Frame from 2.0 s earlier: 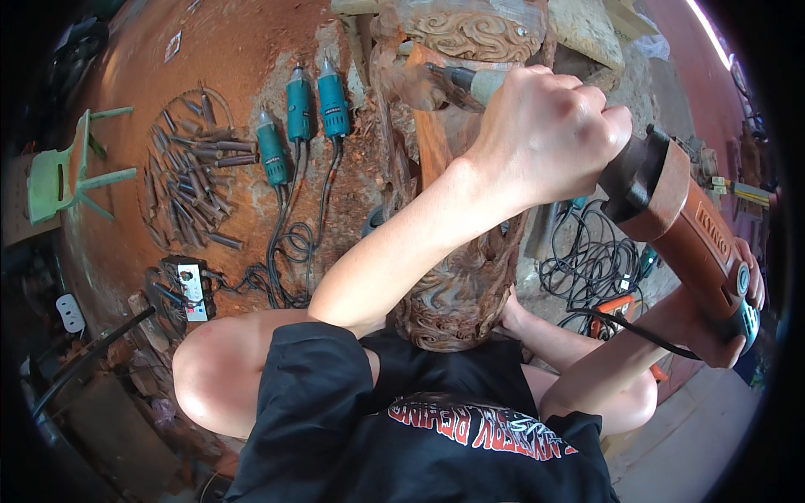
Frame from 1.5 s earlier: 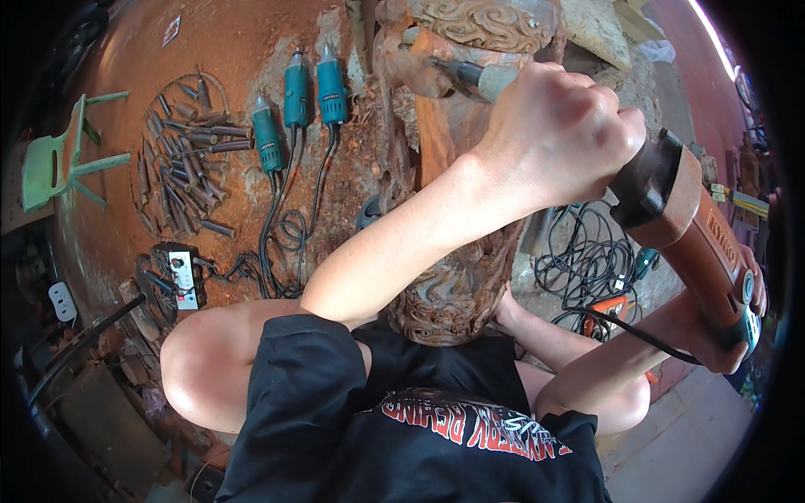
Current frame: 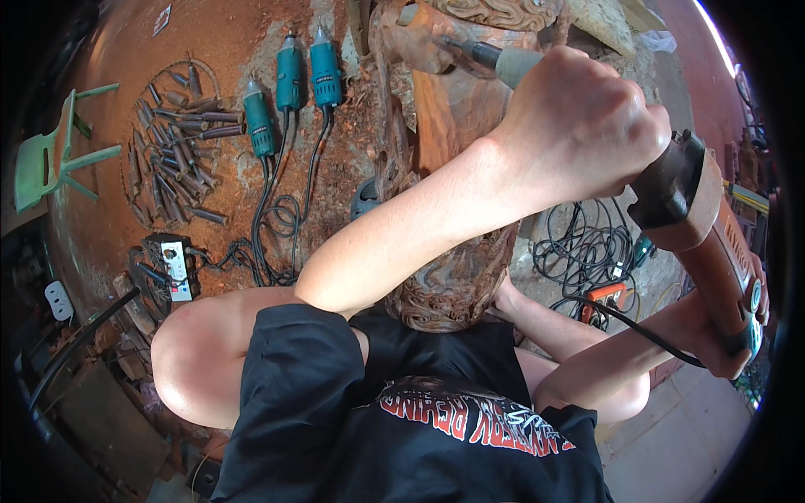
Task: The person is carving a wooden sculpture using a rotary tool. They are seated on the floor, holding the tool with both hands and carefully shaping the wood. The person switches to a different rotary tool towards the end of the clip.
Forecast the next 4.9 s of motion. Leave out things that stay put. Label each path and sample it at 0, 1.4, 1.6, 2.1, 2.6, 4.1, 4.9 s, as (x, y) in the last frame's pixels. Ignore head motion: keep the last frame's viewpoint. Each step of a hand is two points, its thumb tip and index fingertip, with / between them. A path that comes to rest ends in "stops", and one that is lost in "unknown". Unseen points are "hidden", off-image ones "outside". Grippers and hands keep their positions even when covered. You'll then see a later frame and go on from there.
large orange rotary grinder: (664, 184) (684, 163) (687, 160) (691, 160) (698, 180) (699, 172) (614, 329)
left hand: (619, 135)/(622, 130) (639, 120)/(632, 113) (642, 115)/(635, 108) (646, 112)/(631, 108) (652, 126)/(639, 123) (654, 118)/(641, 108) (631, 301)/(622, 301)

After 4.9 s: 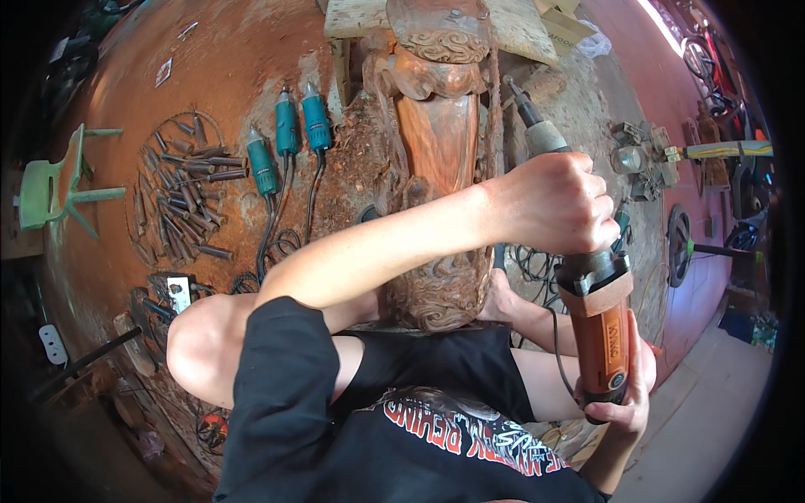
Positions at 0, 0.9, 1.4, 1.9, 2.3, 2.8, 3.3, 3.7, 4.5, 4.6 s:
large orange rotary grinder: (589, 262) (482, 257) (484, 254) (489, 257) (488, 260) (483, 249) (486, 243) (485, 254) (558, 218) (560, 201)
left hand: (590, 226)/(581, 225) (482, 217)/(476, 216) (481, 213)/(480, 210) (483, 214)/(480, 212) (483, 214)/(482, 213) (479, 205)/(478, 204) (480, 198)/(477, 195) (482, 206)/(476, 201) (545, 173)/(534, 168) (544, 163)/(535, 154)
right hand: (590, 415)/(623, 317) (480, 408)/(522, 320) (485, 405)/(523, 320) (491, 408)/(530, 323) (491, 409)/(528, 324) (487, 404)/(524, 318) (495, 421)/(540, 314) (489, 425)/(546, 336) (603, 390)/(644, 299) (620, 376)/(655, 271)

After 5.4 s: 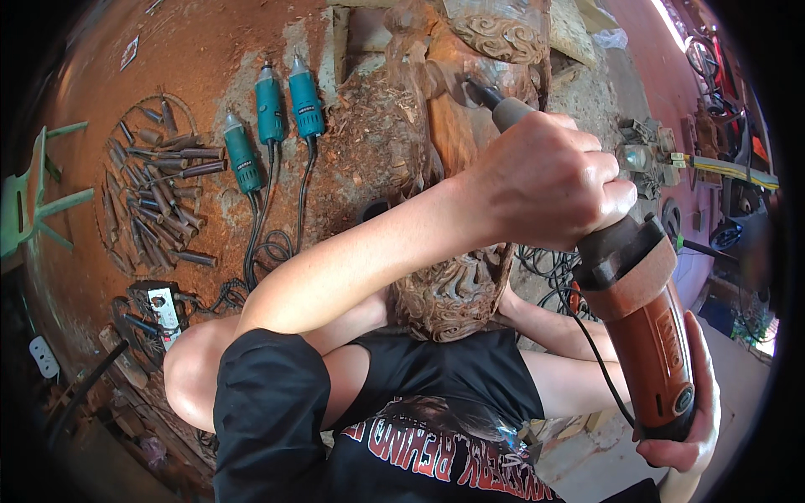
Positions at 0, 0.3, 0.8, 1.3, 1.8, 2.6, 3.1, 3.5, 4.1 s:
large orange rotary grinder: (614, 244) (627, 228) (629, 239) (592, 286) (517, 302) (517, 279) (587, 277) (592, 255) (570, 260)
left hand: (595, 210)/(595, 192) (609, 200)/(603, 182) (605, 207)/(603, 187) (587, 236)/(578, 231) (519, 255)/(515, 254) (516, 234)/(517, 232) (590, 240)/(587, 237) (589, 217)/(586, 217) (565, 223)/(567, 221)
right hand: (652, 441)/(685, 311) (665, 441)/(696, 304) (670, 446)/(702, 304) (603, 456)/(647, 341) (504, 454)/(545, 365) (508, 454)/(549, 351) (587, 422)/(612, 334) (606, 393)/(626, 304) (584, 394)/(592, 309)

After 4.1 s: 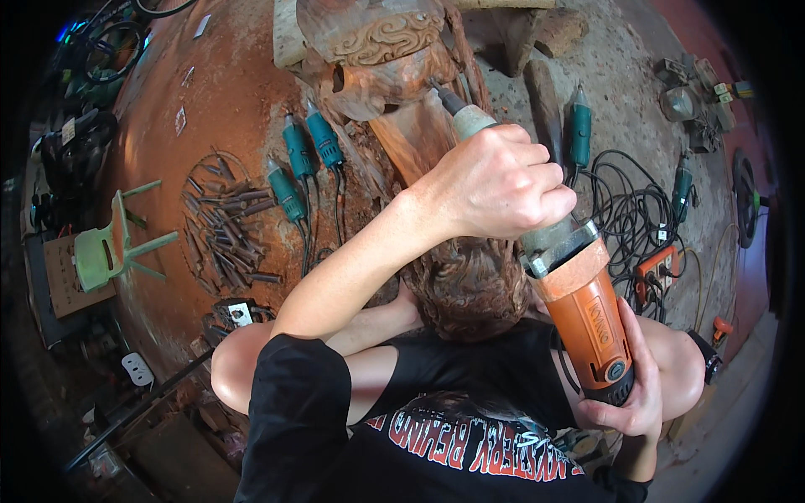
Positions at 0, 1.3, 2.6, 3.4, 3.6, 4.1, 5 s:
large orange rotary grinder: (557, 244) (551, 261) (540, 267) (539, 268) (544, 270) (542, 267) (528, 261)
left hand: (538, 200)/(535, 198) (535, 214)/(526, 210) (523, 219)/(517, 215) (520, 218)/(513, 214) (523, 219)/(509, 215) (514, 215)/(501, 211) (503, 212)/(497, 207)
right hand: (587, 412)/(613, 301) (572, 432)/(613, 320) (558, 439)/(603, 329) (559, 440)/(610, 327) (563, 442)/(614, 331) (567, 446)/(612, 334) (571, 462)/(609, 331)

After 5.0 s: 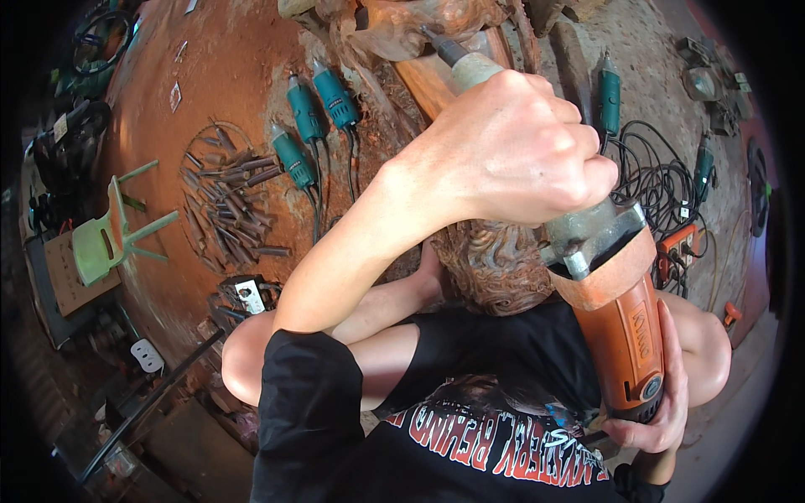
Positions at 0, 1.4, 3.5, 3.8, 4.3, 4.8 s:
large orange rotary grinder: (586, 233) (590, 231) (616, 222) (619, 220) (632, 200) (644, 178)
left hand: (564, 175)/(562, 169) (576, 182)/(570, 173) (603, 170)/(597, 162) (604, 164)/(600, 157) (610, 148)/(609, 138) (620, 133)/(615, 123)
right hand: (615, 450)/(654, 312) (610, 435)/(658, 304) (647, 406)/(666, 285) (653, 403)/(676, 282) (668, 400)/(692, 265) (707, 373)/(705, 244)

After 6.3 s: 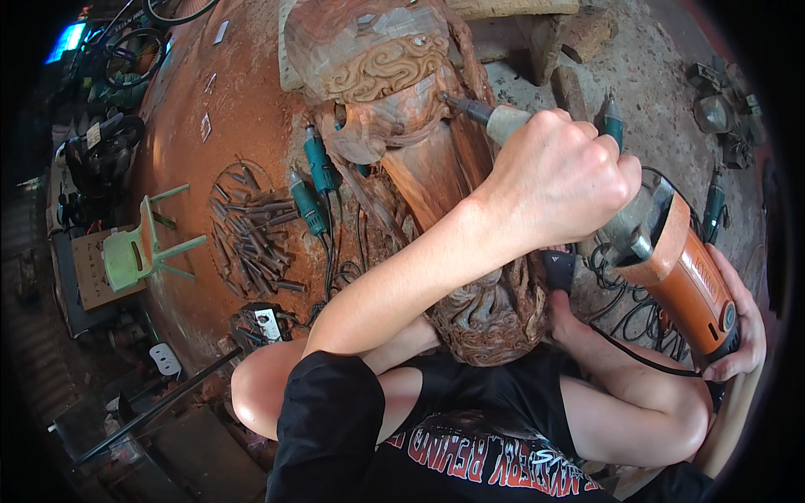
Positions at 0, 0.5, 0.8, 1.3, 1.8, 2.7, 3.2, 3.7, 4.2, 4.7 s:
large orange rotary grinder: (626, 216) (625, 214) (624, 205) (626, 201) (627, 198) (630, 229) (627, 239) (627, 256) (620, 269) (624, 248)
left hand: (601, 180)/(598, 175) (594, 176)/(591, 169) (592, 170)/(594, 161) (596, 169)/(596, 156) (595, 169)/(595, 155) (599, 181)/(589, 179) (598, 185)/(586, 182) (596, 205)/(586, 200) (589, 213)/(579, 211) (590, 193)/(587, 188)
right hand: (707, 383)/(704, 243) (708, 376)/(705, 238) (709, 375)/(707, 235) (713, 369)/(704, 228) (716, 364)/(707, 226) (684, 434)/(715, 278) unknown

